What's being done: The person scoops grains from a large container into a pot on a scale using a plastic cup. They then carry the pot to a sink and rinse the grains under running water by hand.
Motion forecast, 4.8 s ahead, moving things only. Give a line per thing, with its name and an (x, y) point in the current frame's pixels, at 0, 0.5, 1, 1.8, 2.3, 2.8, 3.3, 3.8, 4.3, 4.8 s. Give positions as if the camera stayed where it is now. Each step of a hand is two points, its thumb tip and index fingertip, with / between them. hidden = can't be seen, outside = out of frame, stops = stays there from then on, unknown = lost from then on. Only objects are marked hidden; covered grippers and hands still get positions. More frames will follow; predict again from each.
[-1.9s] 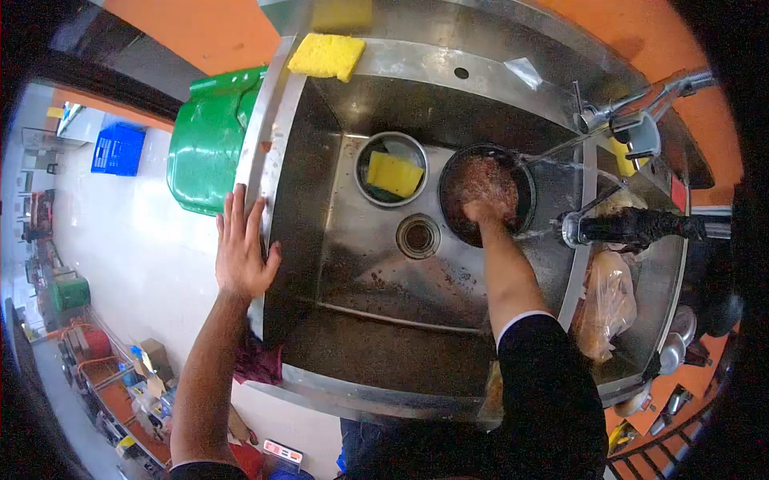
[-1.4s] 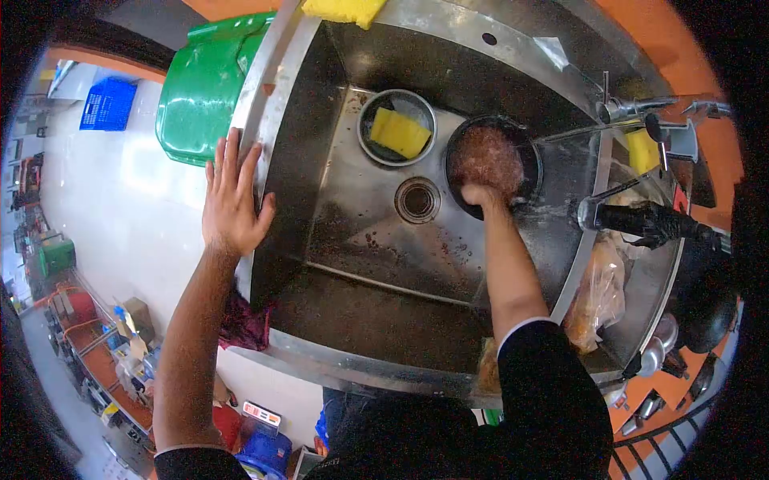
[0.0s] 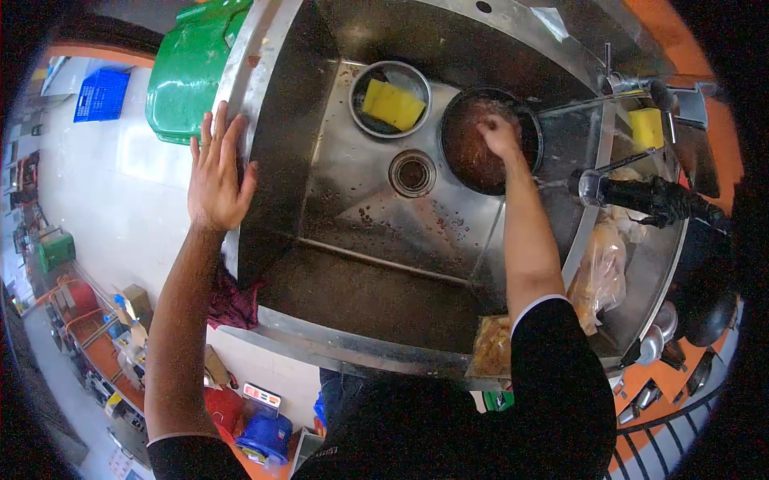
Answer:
left hand: (249, 160)/(238, 115) (241, 158)/(245, 128) (220, 157)/(223, 138) (387, 179)/(388, 171) (373, 177)/(375, 172) (375, 180)/(377, 177) (380, 166)/(383, 164) (373, 169)/(377, 165) (378, 151)/(389, 170) (336, 321)/(339, 308)
right hand: (480, 122)/(486, 118) (493, 113)/(494, 120) (495, 113)/(491, 130) (476, 130)/(492, 114) (488, 122)/(483, 133) (461, 130)/(471, 118) (455, 132)/(464, 142) (481, 123)/(483, 134) (472, 125)/(469, 128) (465, 160)/(479, 139)

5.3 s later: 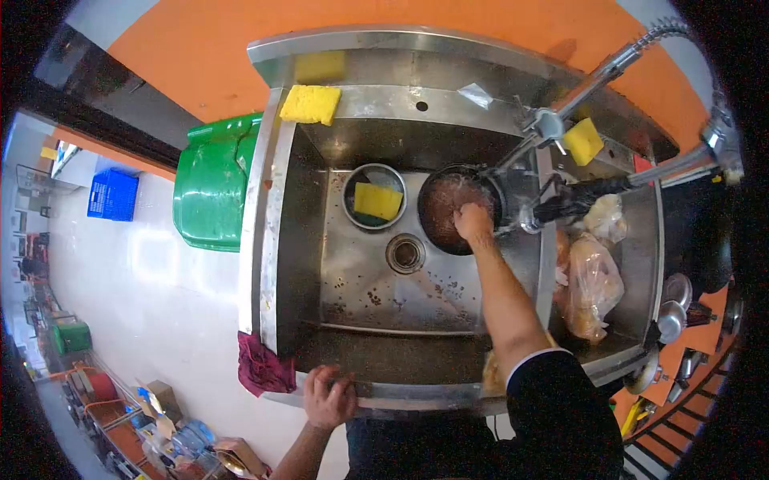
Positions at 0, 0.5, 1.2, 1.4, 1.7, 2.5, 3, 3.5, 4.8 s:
black pot of grains: (461, 209) (459, 208) (447, 254) (442, 260) (439, 261) (436, 265) (433, 267) (431, 269) (426, 271)
right hand: (454, 217)/(463, 221) (473, 239)/(484, 240) (485, 256)/(489, 241) (480, 259)/(482, 241) (474, 258)/(478, 238) (470, 257)/(473, 238) (466, 258)/(467, 238) (463, 259)/(463, 242) (456, 262)/(457, 242)

